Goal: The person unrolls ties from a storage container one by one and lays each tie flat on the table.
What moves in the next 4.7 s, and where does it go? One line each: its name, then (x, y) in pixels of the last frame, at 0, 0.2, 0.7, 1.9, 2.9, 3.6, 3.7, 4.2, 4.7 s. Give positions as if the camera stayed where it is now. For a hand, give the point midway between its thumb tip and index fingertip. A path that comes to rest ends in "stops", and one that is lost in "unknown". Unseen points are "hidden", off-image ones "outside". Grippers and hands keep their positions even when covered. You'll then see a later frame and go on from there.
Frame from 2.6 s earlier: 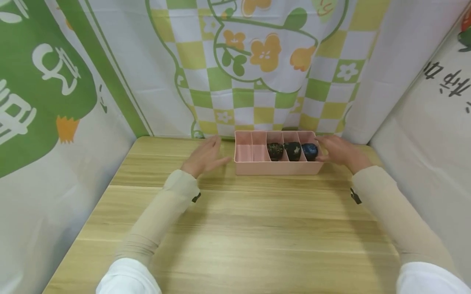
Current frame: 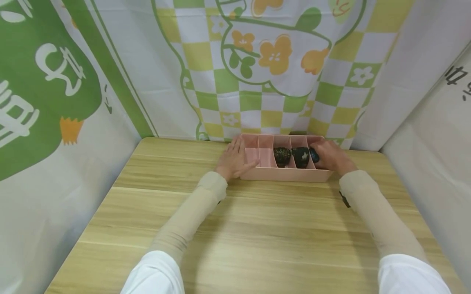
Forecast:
navy tie with blue flowers: (314, 155) (314, 155) (315, 152) (325, 143) (313, 161) (288, 192) (287, 196) (283, 211) (277, 217)
right hand: (303, 158) (302, 157) (304, 155) (318, 143) (304, 159) (281, 192) (281, 197) (282, 209) (274, 214)

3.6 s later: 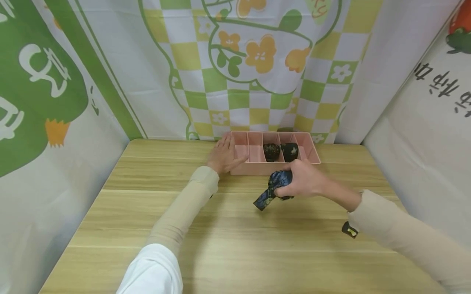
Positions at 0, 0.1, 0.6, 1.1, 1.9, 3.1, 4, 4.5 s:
navy tie with blue flowers: (277, 185) (276, 188) (273, 203) (267, 210) (269, 212) (270, 215) (266, 216) (270, 214)
right hand: (270, 185) (271, 190) (272, 201) (265, 207) (267, 210) (262, 195) (264, 208) (272, 206)

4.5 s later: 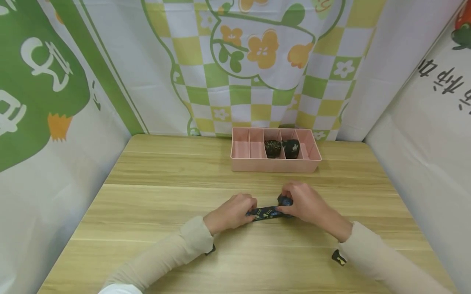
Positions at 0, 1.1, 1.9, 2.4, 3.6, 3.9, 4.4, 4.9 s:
navy tie with blue flowers: (271, 211) (277, 210) (275, 210) (281, 210) (275, 209) (274, 210) (272, 210) (269, 210)
left hand: (248, 213) (239, 210) (239, 210) (239, 210) (231, 210) (228, 210) (222, 210) (221, 210)
right hand: (272, 203) (285, 198) (286, 200) (298, 199) (292, 196) (295, 197) (301, 198) (289, 198)

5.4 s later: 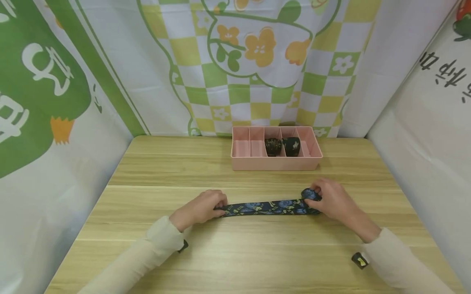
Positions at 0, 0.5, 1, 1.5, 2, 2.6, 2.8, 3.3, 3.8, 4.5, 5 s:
left hand: (219, 208) (218, 208) (217, 209) (209, 209) (206, 209) (205, 209) (202, 209) (201, 209) (199, 209) (193, 210) (191, 210)
right hand: (300, 195) (302, 192) (296, 196) (306, 196) (305, 194) (305, 197) (309, 197) (304, 194) (310, 196) (309, 192) (316, 195)

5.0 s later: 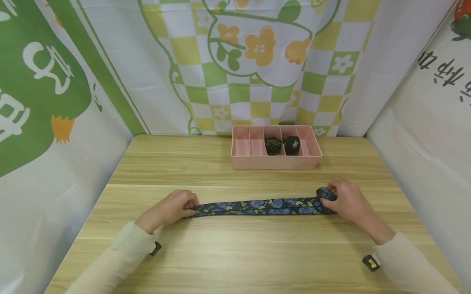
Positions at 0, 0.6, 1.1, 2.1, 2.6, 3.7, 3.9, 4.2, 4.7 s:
left hand: (192, 209) (191, 209) (187, 209) (181, 209) (179, 209) (172, 209) (172, 209) (168, 209) (166, 210)
right hand: (315, 194) (312, 192) (318, 194) (320, 195) (319, 191) (321, 192) (321, 193) (326, 193) (327, 190)

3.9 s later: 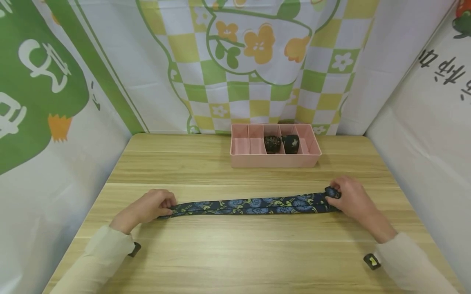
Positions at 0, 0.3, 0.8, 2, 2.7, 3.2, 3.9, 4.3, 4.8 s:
left hand: (171, 208) (166, 208) (164, 209) (156, 208) (151, 205) (148, 203) (146, 202) (147, 202) (146, 197)
right hand: (320, 192) (325, 192) (326, 189) (326, 190) (335, 185) (341, 184) (347, 181) (352, 188) (348, 186)

